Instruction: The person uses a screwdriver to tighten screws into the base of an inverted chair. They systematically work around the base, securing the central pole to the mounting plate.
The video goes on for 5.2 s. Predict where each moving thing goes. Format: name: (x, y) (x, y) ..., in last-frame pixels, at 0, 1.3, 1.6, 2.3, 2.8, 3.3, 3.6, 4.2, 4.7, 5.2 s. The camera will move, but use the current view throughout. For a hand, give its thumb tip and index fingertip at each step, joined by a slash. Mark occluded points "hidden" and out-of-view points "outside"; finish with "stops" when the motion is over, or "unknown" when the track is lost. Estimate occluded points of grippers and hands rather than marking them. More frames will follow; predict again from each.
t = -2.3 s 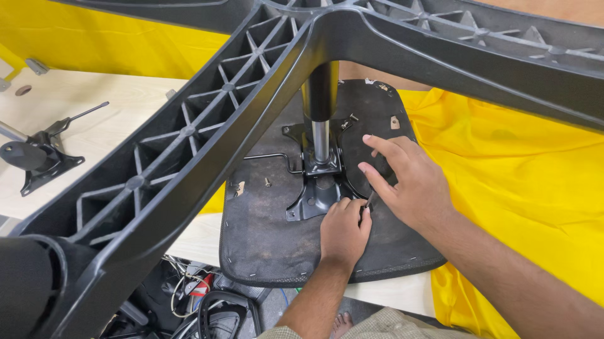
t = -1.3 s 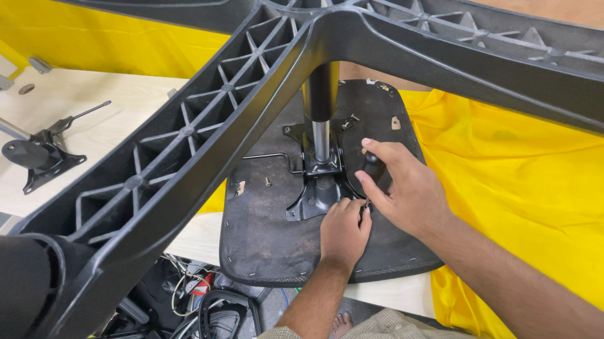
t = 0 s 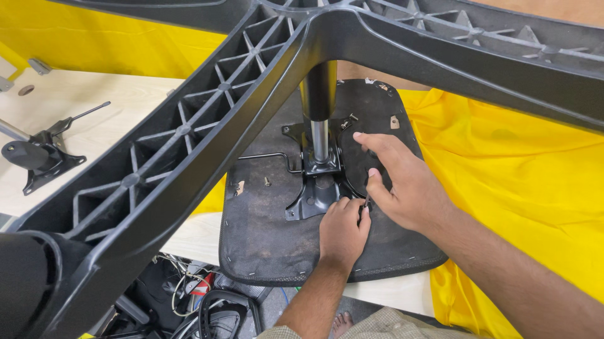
right hand: (368, 176)/(359, 136) (362, 176)/(373, 147) (363, 177)/(373, 149) (371, 181)/(368, 145) (363, 164)/(363, 132) (367, 166)/(363, 131) (366, 162)/(362, 131) (365, 166)/(369, 130) (371, 168)/(377, 130) (375, 167)/(374, 140)

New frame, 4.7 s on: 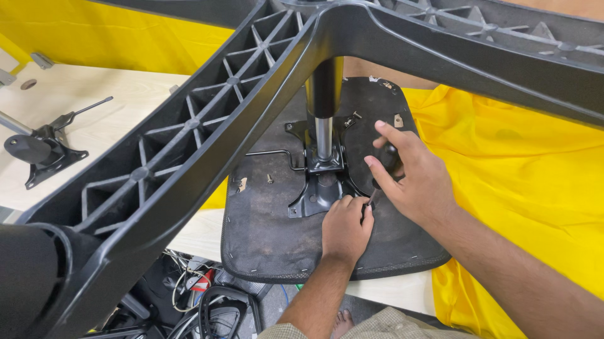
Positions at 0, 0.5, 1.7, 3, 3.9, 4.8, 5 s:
black-handled screwdriver: (385, 170) (384, 171) (378, 177) (382, 178) (384, 177) (388, 182) (391, 181)
right hand: (374, 165)/(380, 128) (378, 165)/(378, 138) (373, 175)/(376, 137) (367, 171)/(372, 138) (379, 177)/(386, 133) (385, 178)/(393, 143) (381, 178)/(396, 140)

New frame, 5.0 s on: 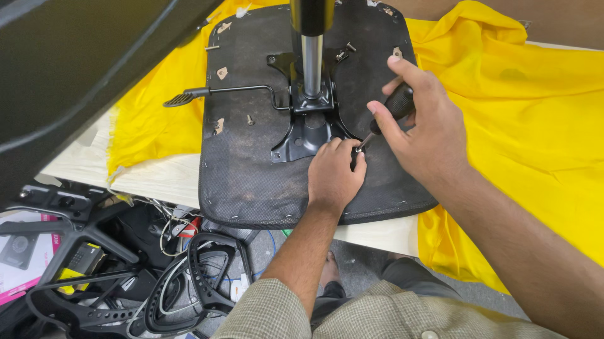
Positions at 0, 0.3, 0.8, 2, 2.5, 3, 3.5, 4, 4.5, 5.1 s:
black-handled screwdriver: (386, 115) (382, 111) (394, 129) (354, 165) (353, 163) (355, 163) (357, 165) (360, 158) (280, 118) (280, 115)
small silver screw: (250, 120) (250, 120) (250, 120) (271, 139) (273, 142) (270, 143) (275, 148) (275, 152) (273, 152) (266, 154)
left hand: (360, 154)/(356, 147) (359, 154)/(355, 145) (278, 136)/(271, 119) (274, 139)/(273, 135) (274, 141)/(275, 138) (270, 144)/(272, 138) (273, 150)/(275, 145) (276, 154)/(272, 146) (282, 158)/(274, 146) (280, 158)/(275, 147)
right hand: (375, 112)/(394, 63) (379, 114)/(397, 61) (377, 134)/(396, 91) (343, 164)/(351, 133) (343, 165)/(352, 133) (345, 164)/(351, 131) (346, 165)/(356, 138) (345, 129)/(335, 109) (284, 110)/(287, 76) (284, 109)/(288, 71)

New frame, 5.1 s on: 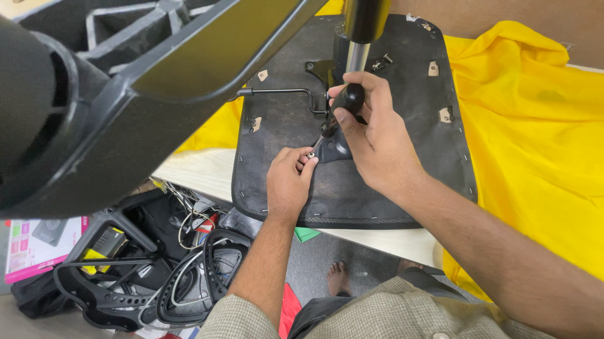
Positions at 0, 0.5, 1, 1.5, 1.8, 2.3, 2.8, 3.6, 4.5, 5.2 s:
black-handled screwdriver: (333, 120) (311, 125) (307, 121) (299, 121) (301, 124) (304, 110) (299, 109) (312, 117) (312, 114) (306, 115)
left hand: (315, 161)/(311, 151) (315, 163)/(309, 150) (317, 163)/(310, 153) (314, 163)/(305, 162) (316, 161)/(306, 161) (318, 162)/(305, 159) (317, 162)/(305, 158) (317, 162)/(306, 158) (316, 159)/(304, 156) (314, 163)/(302, 162)
right hand: (338, 114)/(346, 78) (306, 130)/(282, 87) (287, 114)/(282, 84) (282, 125)/(274, 87) (282, 126)/(278, 90) (296, 110)/(285, 78) (283, 110)/(280, 77) (293, 118)/(291, 81) (296, 107)/(278, 60) (292, 115)/(283, 67)

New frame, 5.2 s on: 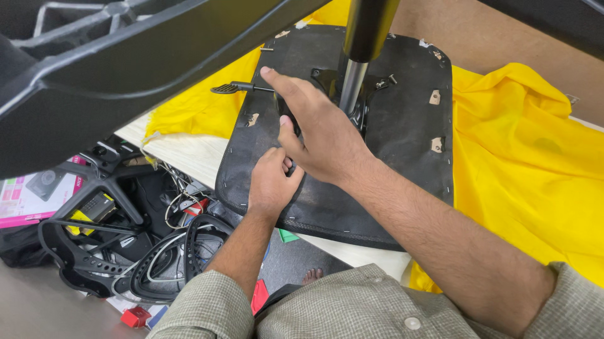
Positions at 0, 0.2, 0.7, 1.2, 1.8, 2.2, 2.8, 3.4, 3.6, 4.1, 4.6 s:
black-handled screwdriver: (288, 119) (294, 126) (292, 115) (295, 119) (291, 114) (290, 114) (299, 119) (300, 126) (295, 120) (303, 122) (298, 114)
right hand: (276, 117)/(270, 70) (276, 126)/(271, 76) (281, 112)/(281, 62) (278, 120)/(277, 73) (283, 118)/(279, 74) (285, 121)/(278, 80) (288, 119)/(281, 71) (282, 124)/(277, 79) (286, 123)/(276, 72) (283, 121)/(279, 80) (294, 122)/(286, 77)

